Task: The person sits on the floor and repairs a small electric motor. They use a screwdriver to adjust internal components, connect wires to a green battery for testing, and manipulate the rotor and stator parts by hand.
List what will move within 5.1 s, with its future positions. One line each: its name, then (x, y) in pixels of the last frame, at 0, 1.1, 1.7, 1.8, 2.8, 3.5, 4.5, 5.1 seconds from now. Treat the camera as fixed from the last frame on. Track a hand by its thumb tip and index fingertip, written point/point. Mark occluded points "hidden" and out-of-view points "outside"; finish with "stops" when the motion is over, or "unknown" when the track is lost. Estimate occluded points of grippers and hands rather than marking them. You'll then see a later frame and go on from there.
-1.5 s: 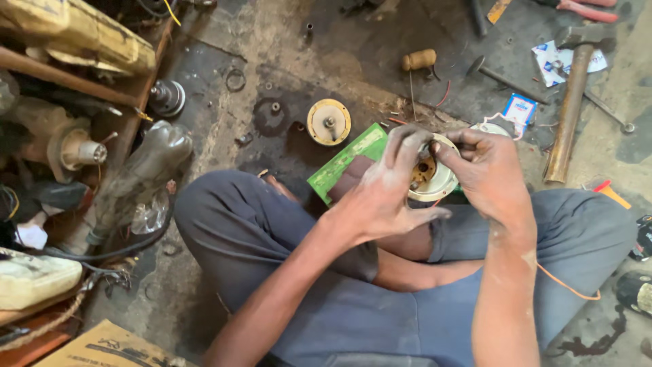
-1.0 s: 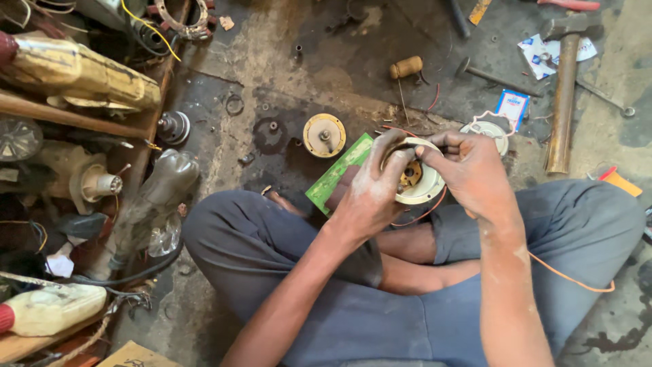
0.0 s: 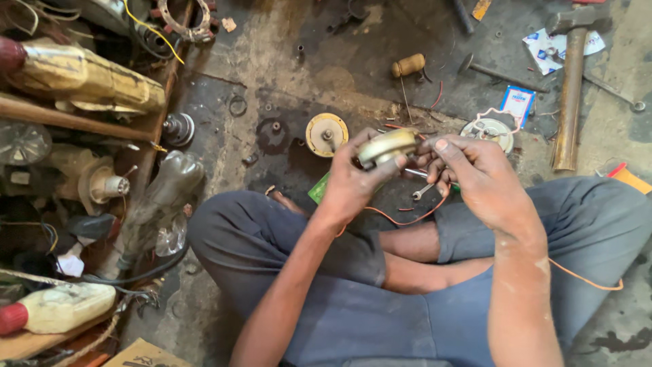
round metal motor housing: (388, 148) (347, 125) (351, 128) (357, 131) (382, 153) (396, 189) (400, 204) (397, 181)
green-handled screwdriver: (433, 178) (447, 184) (501, 239) (508, 234) (467, 207) (490, 222) (497, 243) (491, 238)
left hand: (403, 159)/(400, 144) (346, 130)/(362, 124) (356, 135)/(369, 120) (359, 134)/(374, 121) (403, 168)/(381, 142) (409, 214)/(389, 163) (419, 231)/(396, 177) (420, 208)/(395, 165)
right hand: (438, 144)/(419, 154) (465, 199)/(476, 189) (513, 265)/(503, 232) (523, 266)/(525, 231) (471, 229)/(477, 214) (504, 224)/(480, 226) (521, 259)/(485, 267) (504, 260)/(494, 245)

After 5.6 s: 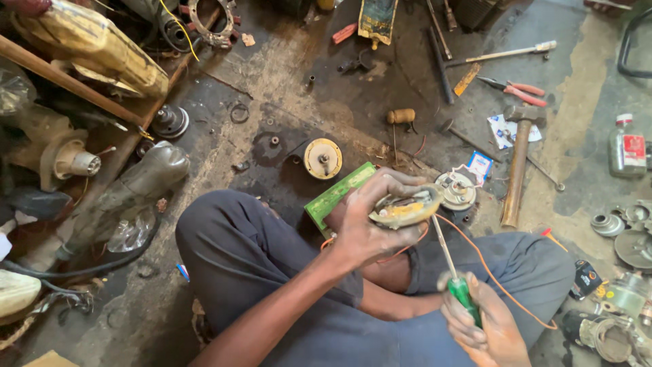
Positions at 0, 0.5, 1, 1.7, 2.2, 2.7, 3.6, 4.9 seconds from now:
round metal motor housing: (406, 208) (411, 212) (416, 216) (423, 234) (419, 241) (414, 245) (420, 203) (425, 232)
green-handled screwdriver: (452, 271) (452, 275) (453, 276) (467, 291) (497, 305) (499, 315) (458, 214) (445, 202)
left hand: (423, 225)/(413, 195) (426, 232)/(413, 200) (430, 246)/(419, 197) (430, 273)/(426, 220) (428, 285)/(421, 222) (424, 284)/(412, 225) (417, 224)/(407, 183) (417, 237)/(423, 213)
right hand: (472, 277)/(442, 288) (463, 280)/(435, 282) (471, 280)/(438, 291) (482, 294)/(459, 319) (495, 317)/(478, 295) (499, 319)/(472, 297) (486, 230)/(458, 216) (454, 225)/(435, 208)

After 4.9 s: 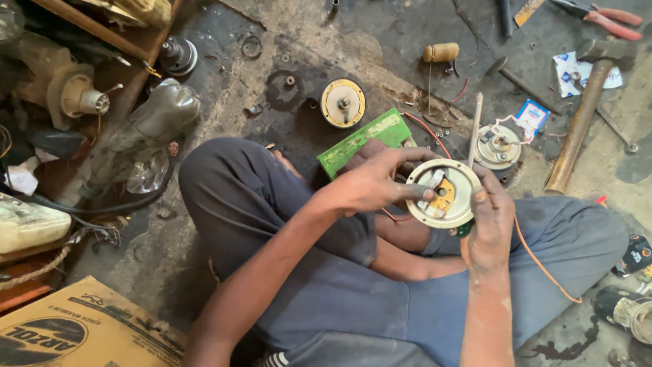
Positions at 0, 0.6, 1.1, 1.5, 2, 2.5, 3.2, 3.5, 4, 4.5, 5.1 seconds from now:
round metal motor housing: (443, 194) (406, 105) (379, 87) (354, 73) (385, 85) (389, 88) (394, 91) (396, 90) (408, 96) (426, 112) (435, 122)
green-handled screwdriver: (472, 161) (510, 183) (381, 197) (394, 195) stops
small metal nut: hidden hidden hidden hidden hidden hidden hidden (439, 206) (460, 239) (447, 170) hidden
left hand: (432, 199)/(444, 172) (390, 121)/(376, 82) (373, 99)/(367, 78) (353, 88)/(341, 67) (382, 99)/(369, 83) (389, 102)/(372, 82) (394, 103)/(376, 86) (396, 103)/(380, 83) (404, 112)/(386, 87) (421, 126)/(400, 109) (429, 148)/(402, 133)
right hand: (478, 188)/(459, 166) (500, 198)/(481, 183) (399, 204)/(403, 195) (430, 162)/(431, 146) (426, 165)/(424, 155) (453, 142)/(452, 130) (450, 139)/(451, 136) (459, 207)/(452, 204) (468, 244)/(463, 234) (454, 176)/(456, 162) (448, 143)/(452, 134)

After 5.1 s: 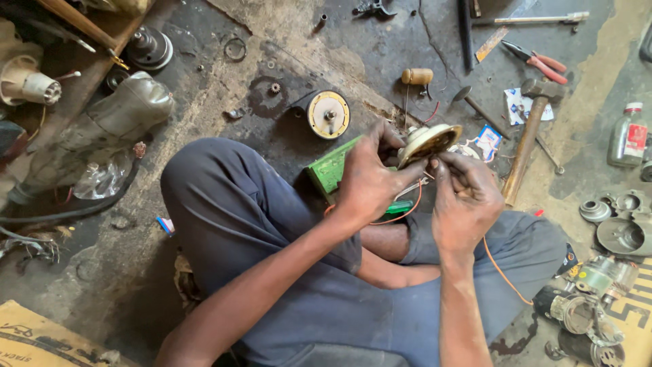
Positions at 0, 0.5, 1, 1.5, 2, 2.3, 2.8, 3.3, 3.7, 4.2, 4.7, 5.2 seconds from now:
round metal motor housing: (429, 144) (432, 156) (431, 159) (434, 162) (439, 164) (435, 156) (441, 169) (436, 158) (442, 163) (429, 174) (431, 174) (420, 177)
left hand: (423, 167)/(398, 152) (430, 174)/(402, 159) (433, 175)/(401, 159) (432, 177)/(405, 160) (430, 183)/(410, 159) (428, 177)/(406, 150) (428, 185)/(412, 163) (429, 174)/(413, 153) (441, 169)/(431, 150) (425, 204)/(447, 173) (429, 187)/(434, 163) (429, 185)/(426, 170)
right hand: (440, 163)/(444, 155) (441, 172)/(450, 163) (440, 172)/(449, 163) (442, 170)/(450, 166) (450, 173)/(433, 180) (439, 177)/(444, 175) (443, 177)/(434, 163) (447, 178)/(437, 188) (470, 179)/(455, 151) (462, 174)/(438, 173) (413, 202)/(411, 192) (412, 200)/(405, 182)

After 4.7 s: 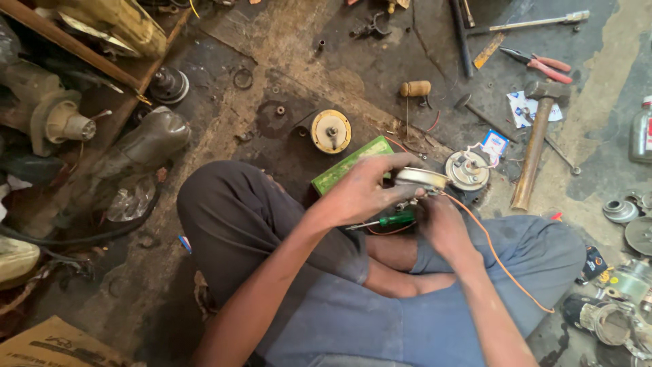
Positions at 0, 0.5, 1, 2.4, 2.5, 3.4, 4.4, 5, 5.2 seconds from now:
round metal motor housing: (422, 180) (414, 185) (420, 186) (439, 205) (439, 205) (442, 211) (445, 217) (445, 208) (442, 208)
small silver open-ended spanner: hidden hidden (452, 218) (492, 241) (503, 237) (489, 236) (508, 231) (505, 231) (493, 232)
left hand: (420, 193)/(425, 170) (423, 192)/(421, 178) (423, 204)/(422, 183) (425, 231)/(444, 208) (426, 231)/(445, 209) (430, 235)/(452, 216) (437, 237)/(461, 213) (433, 229)/(459, 195) (436, 231)/(456, 198)
right hand: (419, 210)/(417, 201) (419, 208)/(410, 191) (441, 220)/(443, 204) (493, 249)/(497, 227) (503, 244)/(507, 220) (489, 247)/(487, 226) (498, 234)/(496, 225) (494, 233)/(498, 220) (483, 234)/(485, 217)

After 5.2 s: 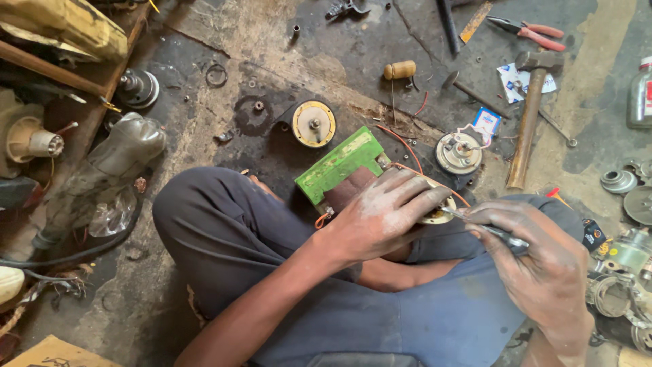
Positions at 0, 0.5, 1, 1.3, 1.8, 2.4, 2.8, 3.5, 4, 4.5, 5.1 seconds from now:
round metal motor housing: (432, 203) (432, 204) (441, 212) (440, 210) (439, 210) (402, 169) (387, 162) (414, 197) (417, 209) (405, 211) (411, 226)
green-handled screwdriver: hidden hidden hidden hidden hidden (378, 214) (392, 196) (521, 282) (487, 263) (458, 259) (447, 281)
small silver open-ended spanner: (487, 227) (485, 225) (502, 229) (496, 233) (491, 230) (430, 119) (408, 107) (444, 157) (445, 169) (427, 177) (433, 198)
left hand: (428, 227)/(446, 193) (426, 228)/(440, 202) (432, 241)/(452, 211) (431, 239)/(456, 208) (431, 237)/(451, 208) (411, 169)/(413, 160) (391, 153)/(403, 144) (423, 192)/(427, 188) (427, 203)/(424, 199) (411, 210)/(403, 203) (415, 228)/(411, 221)
right hand: (476, 230)/(477, 212) (477, 232)/(477, 209) (511, 237)/(495, 223) (507, 246)/(486, 227) (499, 245)/(481, 220) (396, 212)/(385, 197) (405, 202)/(396, 185) (537, 312)/(539, 277) (497, 285)/(498, 255) (467, 280)/(475, 261) (462, 294)/(454, 295)

